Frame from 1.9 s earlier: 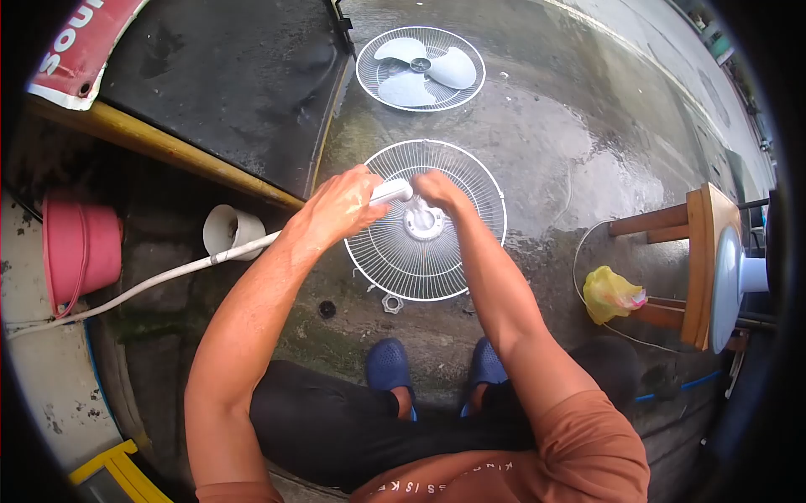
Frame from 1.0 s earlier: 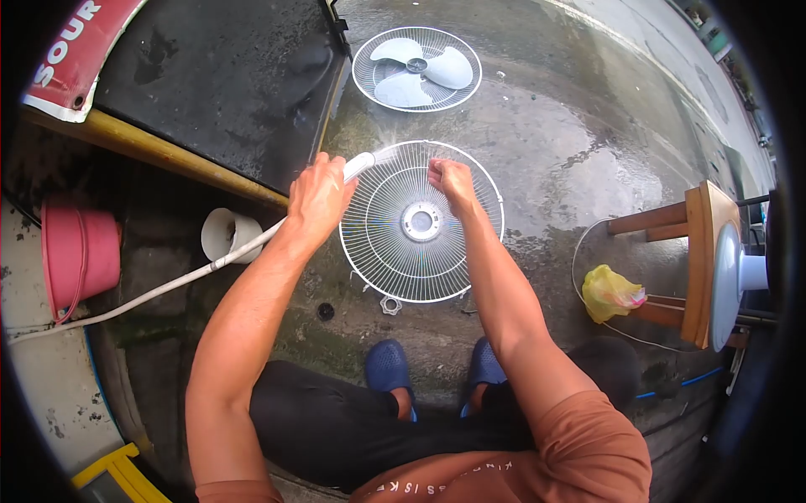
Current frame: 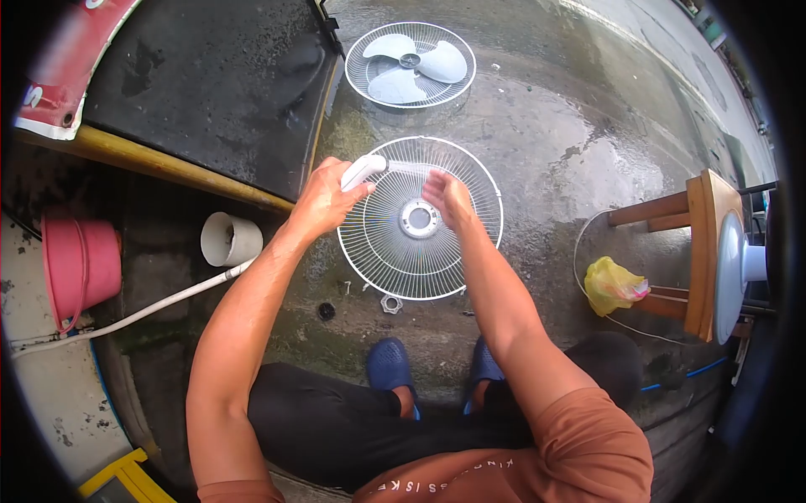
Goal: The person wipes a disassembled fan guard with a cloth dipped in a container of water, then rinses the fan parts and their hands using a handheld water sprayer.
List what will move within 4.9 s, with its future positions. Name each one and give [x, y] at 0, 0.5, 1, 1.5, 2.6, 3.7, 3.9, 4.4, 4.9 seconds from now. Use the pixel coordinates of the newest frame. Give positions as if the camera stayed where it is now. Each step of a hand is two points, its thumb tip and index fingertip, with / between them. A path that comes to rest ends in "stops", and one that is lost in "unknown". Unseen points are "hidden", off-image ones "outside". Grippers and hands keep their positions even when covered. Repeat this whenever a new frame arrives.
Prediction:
white handheld water sprayer: [360, 171] [373, 173] [381, 178] [382, 176] [342, 136] [365, 152] [368, 152] [370, 166] [357, 150]
wire fan guard with blue center cap: [419, 219] [419, 219] [419, 219] [419, 219] [418, 217] [412, 142] [406, 147] [399, 148] [398, 147]
left hand: [375, 189]/[365, 178] [384, 193]/[375, 176] [390, 196]/[382, 176] [393, 196]/[385, 174] [356, 152]/[341, 145] [375, 168]/[363, 160] [379, 170]/[365, 161] [375, 184]/[362, 174] [368, 164]/[348, 159]
right hand: [437, 173]/[429, 173] [427, 148]/[423, 160] [437, 142]/[433, 151] [434, 142]/[431, 142] [485, 195]/[486, 201] [478, 115]/[479, 115] [466, 118]/[468, 115] [459, 119]/[460, 112] [455, 121]/[455, 110]

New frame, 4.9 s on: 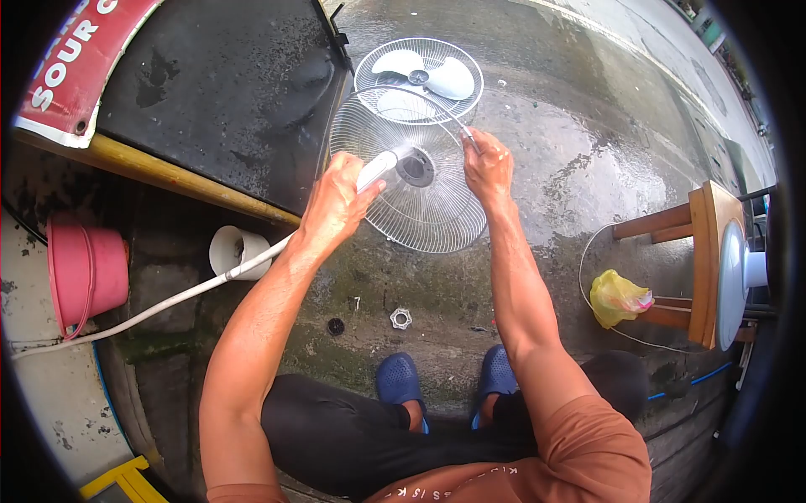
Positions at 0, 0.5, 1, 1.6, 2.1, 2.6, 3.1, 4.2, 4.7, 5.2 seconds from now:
white handheld water sprayer: [374, 170] [366, 169] [369, 183] [369, 176] [366, 175] [365, 174] [372, 186] [377, 186] [355, 259] [368, 261]
wire fan guard with blue center cap: [413, 167] [410, 166] [409, 167] [409, 167] [409, 167] [429, 180] [424, 211] stops
left hand: [384, 184]/[364, 178] [372, 182]/[356, 176] [374, 197]/[363, 191] [379, 192]/[367, 184] [374, 191]/[361, 183] [375, 191]/[363, 182] [384, 205]/[378, 190] [364, 205]/[357, 192] [377, 186]/[369, 194] [397, 203]/[386, 213]
right hand: [468, 141]/[467, 130] [464, 142]/[464, 131] [463, 143]/[462, 132] [462, 144]/[460, 133] [460, 145]/[459, 134] [492, 154]/[493, 162] [478, 187]/[484, 186] [372, 188]/[375, 189] [349, 256]/[348, 258] [359, 263]/[357, 268]

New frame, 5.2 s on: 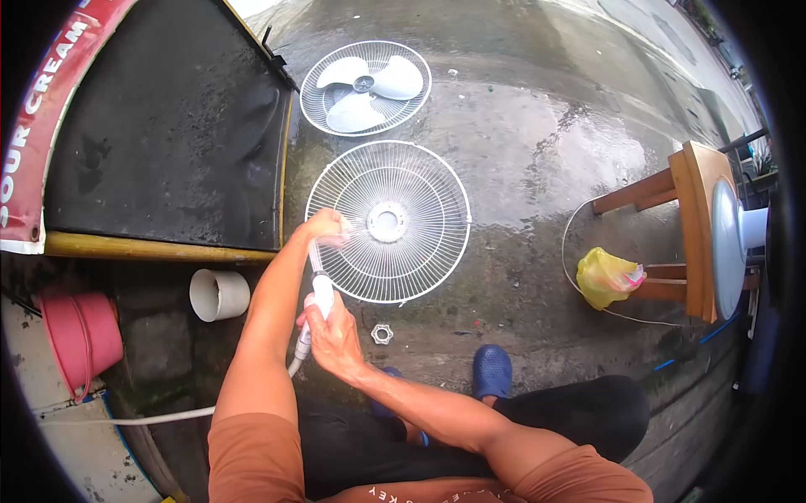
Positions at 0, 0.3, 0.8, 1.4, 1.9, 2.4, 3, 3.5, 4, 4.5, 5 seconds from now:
white handheld water sprayer: [321, 296] [325, 295] [335, 248] [303, 254] [264, 240] [301, 239] [307, 240] [307, 244] [317, 250] stops
wire fan guard with blue center cap: [387, 221] [387, 221] [387, 221] [384, 219] [427, 139] [606, 175] [602, 194] [597, 189] stops
left hand: [355, 221]/[346, 233] [342, 217]/[338, 233] [332, 262]/[324, 264] [309, 260]/[302, 271] [264, 248]/[262, 278] [299, 248]/[286, 276] [306, 250]/[291, 275] [308, 253]/[293, 280] [318, 260]/[302, 283] [325, 261]/[301, 284] [327, 257]/[302, 279]
right hand: [310, 300]/[313, 303] [314, 297]/[316, 298] [337, 240]/[331, 253] [388, 297]/[384, 288] [461, 62]/[459, 80] [655, 205]/[644, 200] [660, 226]/[647, 220] [655, 226]/[646, 227] [637, 196]/[642, 188] [322, 184]/[322, 206] [346, 190]/[349, 186]

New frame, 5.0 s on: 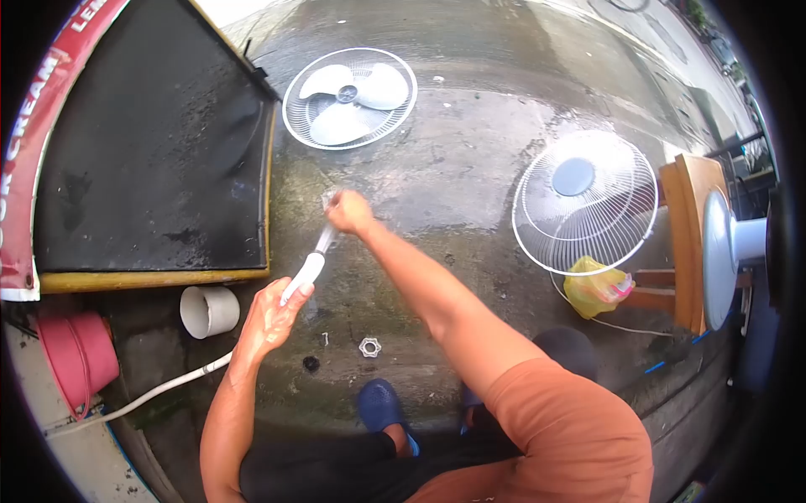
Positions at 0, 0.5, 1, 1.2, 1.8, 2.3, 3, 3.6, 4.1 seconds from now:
white handheld water sprayer: [304, 277] [276, 294] [282, 268] [300, 269] [307, 288] [302, 238] [301, 263] [321, 254] [320, 265]
white wire rear fan guard: [349, 98] [349, 98] [368, 155] [379, 195] stops
pale blue three-blade fan propeller: [348, 94] [348, 94] [368, 150] [382, 189] [381, 187] [362, 180] [384, 186] stops
left hand: [310, 286]/[287, 305] [283, 304]/[269, 321] [289, 276]/[274, 299] [306, 280]/[293, 300] [317, 300]/[297, 310] [306, 245]/[295, 275] [315, 262]/[298, 287] [332, 265]/[312, 281] [327, 273]/[309, 294]
right hand: [330, 208]/[333, 202] [372, 176]/[369, 165] [378, 235]/[379, 225] [371, 259]/[377, 252] [358, 235]/[364, 227] [382, 236]/[383, 229] [384, 217]/[378, 216] [371, 208]/[384, 201] [372, 228]/[376, 226]

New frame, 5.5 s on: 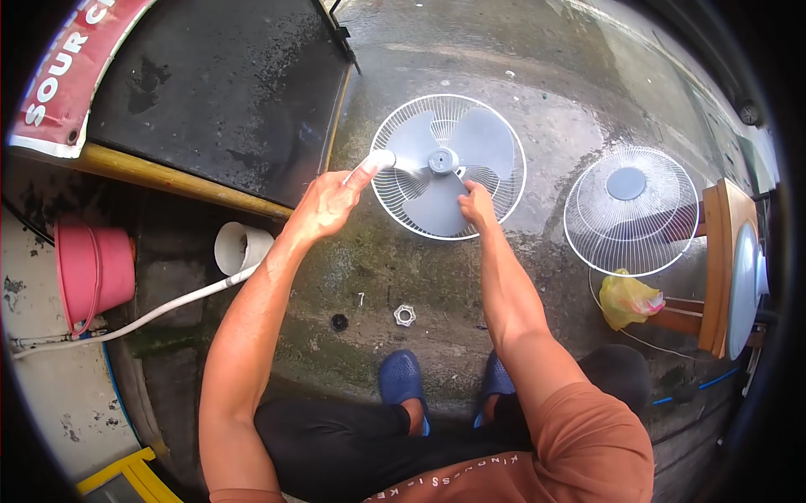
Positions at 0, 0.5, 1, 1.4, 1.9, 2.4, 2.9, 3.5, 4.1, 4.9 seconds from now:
white handheld water sprayer: [371, 165] [385, 163] [385, 159] [390, 153] [402, 153] [384, 163] [399, 181] [387, 192] [361, 260] [359, 272]
pale blue three-blade fan propeller: [442, 162] [444, 161] [444, 160] [438, 158] [422, 163] [432, 161] [449, 160] stops
left hand: [373, 163]/[348, 202] [383, 162]/[358, 208] [380, 160]/[354, 203] [384, 156]/[359, 199] [395, 155]/[374, 196] [387, 164]/[356, 206] [405, 184]/[367, 216] [377, 187]/[362, 200] [416, 173]/[405, 182] [399, 162]/[397, 176]
right hand: [462, 197]/[464, 183] [463, 198]/[462, 185] [462, 197]/[463, 185] [458, 195]/[459, 183] [444, 197]/[446, 186] [453, 196]/[455, 186] [434, 149]/[419, 153] [389, 183]/[383, 190] [351, 263]/[375, 240] [343, 279]/[375, 250]

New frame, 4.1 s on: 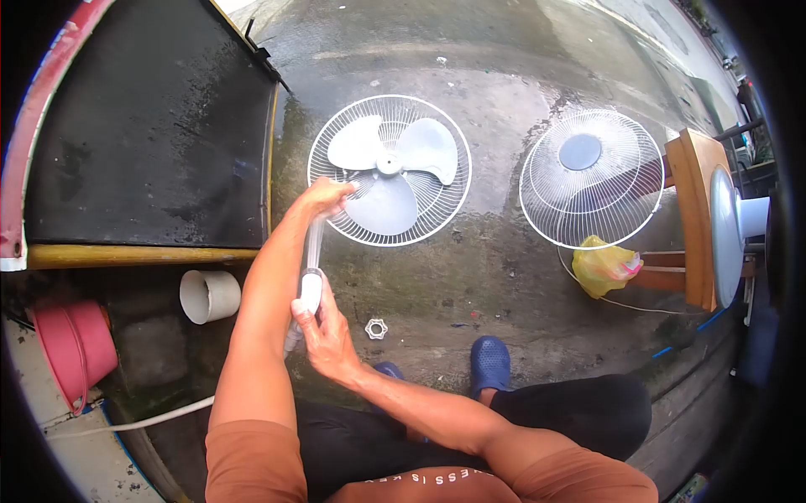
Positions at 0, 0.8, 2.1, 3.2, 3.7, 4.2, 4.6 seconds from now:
white handheld water sprayer: [309, 296] [309, 307] [316, 255] [335, 241] [295, 207] [294, 226] [294, 229]
pale blue three-blade fan propeller: [389, 163] [389, 163] [389, 163] [384, 167] [387, 134] [389, 167] [390, 165]
left hand: [354, 187]/[345, 199] [336, 178]/[337, 193] [317, 285]/[298, 291] [341, 262]/[312, 279] [303, 226]/[282, 253] [305, 247]/[282, 273] [303, 249]/[278, 278]
right hand: [298, 303]/[319, 270] [294, 319]/[322, 281] [355, 144]/[345, 152] [391, 198]/[398, 195] [392, 163]/[385, 145] [420, 202]/[433, 185] [422, 200]/[431, 166]

